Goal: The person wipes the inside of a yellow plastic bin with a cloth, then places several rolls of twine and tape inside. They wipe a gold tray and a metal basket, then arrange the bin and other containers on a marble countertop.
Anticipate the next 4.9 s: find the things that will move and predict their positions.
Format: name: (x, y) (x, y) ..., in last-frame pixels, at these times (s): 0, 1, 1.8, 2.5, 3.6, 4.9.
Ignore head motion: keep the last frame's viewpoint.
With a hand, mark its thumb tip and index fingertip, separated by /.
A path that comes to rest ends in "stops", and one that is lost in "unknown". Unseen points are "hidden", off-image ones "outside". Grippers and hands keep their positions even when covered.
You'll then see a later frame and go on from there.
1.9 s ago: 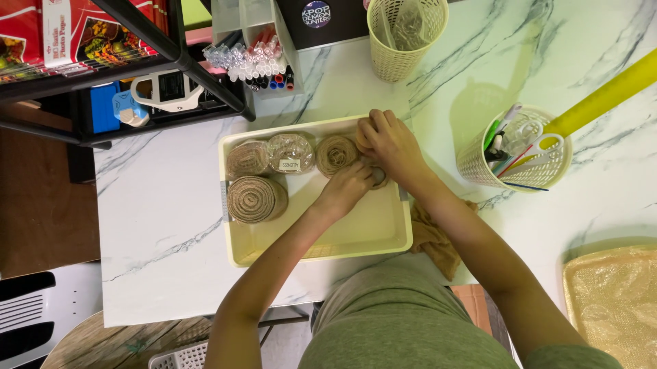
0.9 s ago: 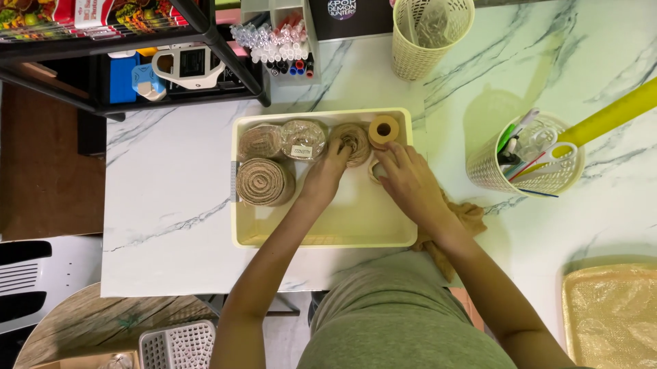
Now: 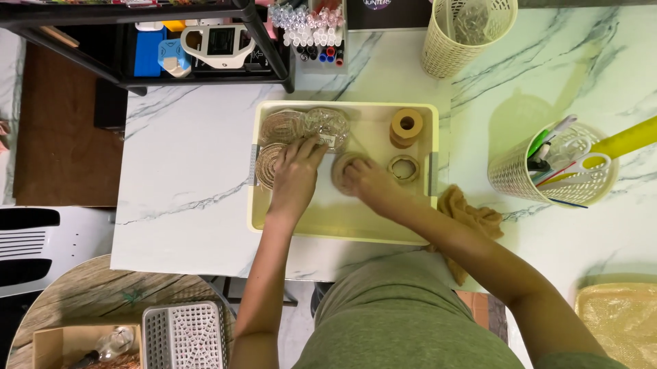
ball of jute twine: (351, 173) (331, 167) (349, 162) (349, 154) (334, 175) (332, 171)
left hand: (310, 164)/(323, 145) (334, 180)/(337, 165) (337, 184)/(328, 147) (352, 184)/(332, 151) (334, 196)/(349, 180) (316, 206)/(315, 194)
right hand: (360, 189)/(349, 176) (359, 172)/(358, 165) (379, 156)/(376, 151) (367, 155)/(359, 121) (344, 155)/(335, 157) (373, 218)/(368, 196)

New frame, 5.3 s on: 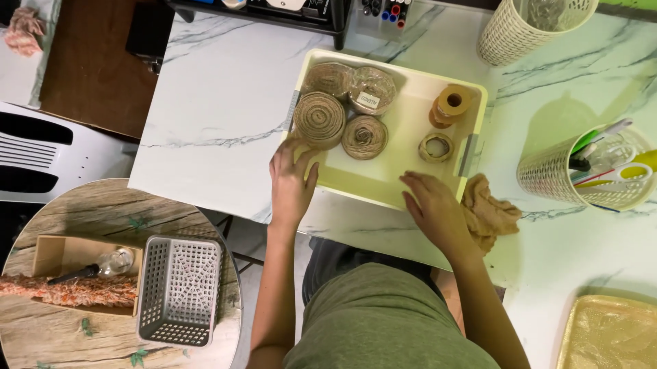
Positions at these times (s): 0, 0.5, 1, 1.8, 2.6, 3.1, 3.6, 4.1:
pale yellow plastic bin: (383, 131) (382, 128) (289, 92) (242, 70) stops
tan cloth: (489, 213) (489, 213) (489, 213) (489, 213) (464, 189) (398, 126) (352, 76) (380, 73)
left hand: (316, 166)/(315, 150) (291, 163)/(292, 147) (218, 128)/(214, 113) (257, 148)/(261, 134) (440, 209)/(459, 173) (384, 133)/(383, 119) (358, 103)/(333, 75) (476, 165)/(486, 132)
right hand: (404, 196)/(403, 178) (452, 184)/(448, 157) (357, 145)/(350, 129) (346, 134)/(347, 116) (449, 209)/(465, 195) (408, 174)/(422, 139) (392, 179)/(402, 147) (524, 202)/(552, 199)

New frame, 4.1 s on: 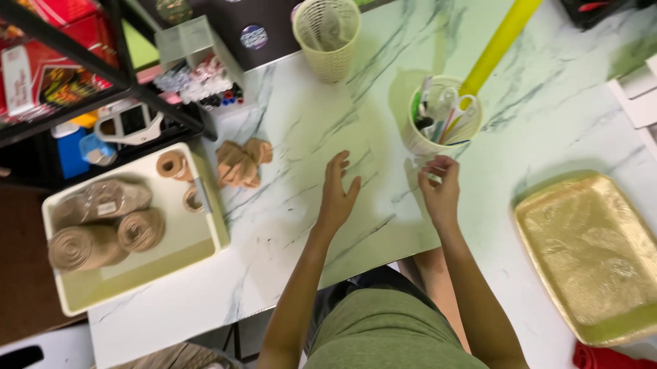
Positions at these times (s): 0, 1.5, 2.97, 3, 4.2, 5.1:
tan cloth: (242, 162) (242, 162) (241, 159) (241, 161) (592, 220) (624, 172)
white perforated cup with ruler and scissors: (442, 117) (271, 87) (277, 61) stops
gold embossed tray: (589, 256) (589, 256) (589, 256) (589, 256) (589, 256) (639, 227)
left hand: (358, 178)/(345, 151) (295, 96)/(234, 84) (271, 155)/(252, 144) (270, 158)/(250, 147) (502, 197)/(508, 195) (535, 177)/(546, 164)
right hand: (420, 174)/(437, 158) (303, 111)/(298, 71) (337, 129)/(345, 91) (339, 133)/(343, 95) (576, 229)/(615, 210) (582, 172)/(608, 156)

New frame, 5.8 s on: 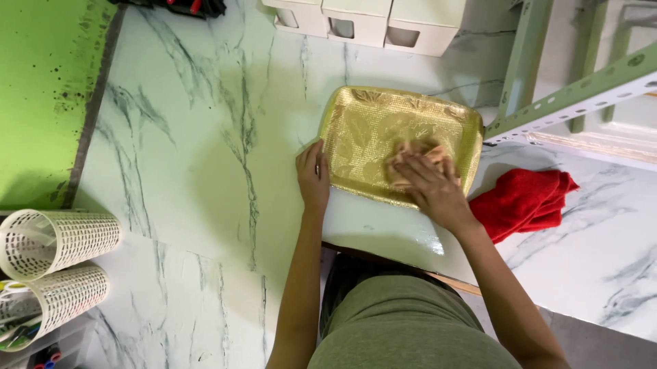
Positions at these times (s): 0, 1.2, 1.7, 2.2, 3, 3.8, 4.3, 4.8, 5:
tan cloth: (419, 164) (373, 159) (436, 153) (458, 132) (430, 189) (268, 220) (360, 170) (398, 207) (371, 219)
gold embossed tray: (400, 148) (398, 154) (400, 148) (393, 160) (346, 202) (334, 214) (335, 213) (334, 205) (339, 196)
left hand: (323, 156)/(322, 141) (325, 156)/(318, 139) (335, 167)/(321, 144) (355, 203)/(327, 175) (256, 235)/(265, 222) (266, 265)/(277, 244) (267, 261)/(278, 244) (263, 243)/(274, 229) (271, 235)/(282, 220)
right hand: (404, 191)/(397, 165) (353, 191)/(343, 166) (425, 177)/(432, 152) (454, 147)/(456, 132) (425, 202)/(436, 190) (276, 237)/(260, 207) (356, 165)/(360, 160) (394, 223)/(395, 205) (371, 236)/(366, 211)

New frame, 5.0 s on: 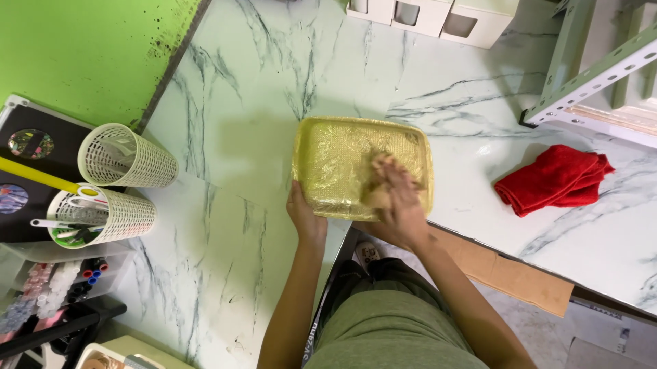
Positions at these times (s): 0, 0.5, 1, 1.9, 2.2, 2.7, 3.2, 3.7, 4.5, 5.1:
pale yellow plastic bin: (121, 358) (121, 358) (121, 358) (121, 358) (121, 358) (121, 358) (121, 358) outside outside (219, 187)
tan cloth: (386, 182) (371, 152) (481, 160) (488, 172) stops
gold embossed tray: (362, 169) (372, 165) (338, 130) (395, 160) (395, 154) stops
left hand: (293, 183)/(305, 173) (311, 190)/(318, 180) (284, 183)/(289, 164) (373, 221)/(392, 214) (366, 225)/(378, 211) (273, 311)/(262, 298) outside outside outside (231, 281)/(222, 276)
right hand: (383, 198)/(381, 174) (375, 158)/(371, 138) (477, 170)/(486, 153) (447, 196)/(448, 195) (448, 204)/(451, 200) (295, 281)/(291, 272) outside outside (261, 295)/(240, 274) (331, 146)/(318, 132)

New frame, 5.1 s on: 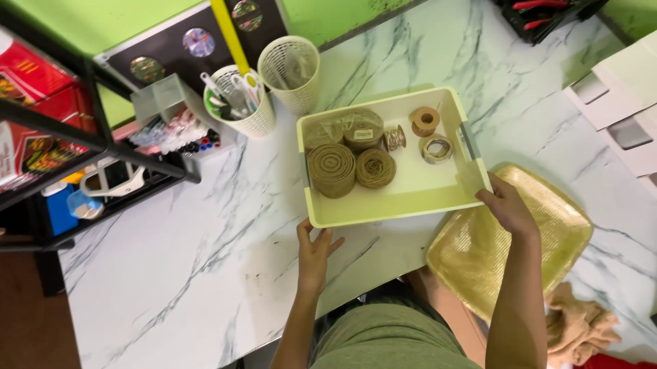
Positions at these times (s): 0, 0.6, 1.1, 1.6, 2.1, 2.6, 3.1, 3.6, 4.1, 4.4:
pale yellow plastic bin: (391, 159) (409, 80) (389, 36) (390, 14) stops
small brown ribbon spool: (394, 137) (394, 137) (394, 137) (394, 137) (393, 42) (401, 47) (373, 75) (366, 87) (359, 94) (357, 100)
left hand: (326, 229)/(318, 218) (366, 159)/(350, 144) (369, 129)/(336, 108) (365, 111)/(335, 88) (365, 109)/(345, 84) (388, 70)/(385, 59) (366, 77)/(363, 72) (357, 83)/(355, 75) (361, 87)/(351, 69) (352, 87)/(347, 77)
right hand: (479, 194)/(474, 174) (488, 90)/(490, 87) (469, 39)/(468, 40) (448, 27)/(452, 10) (393, 48)/(395, 31) (406, 55)/(400, 25) (376, 77)/(375, 47) (372, 89)/(364, 65) (359, 103)/(359, 85) (355, 112)/(352, 90)

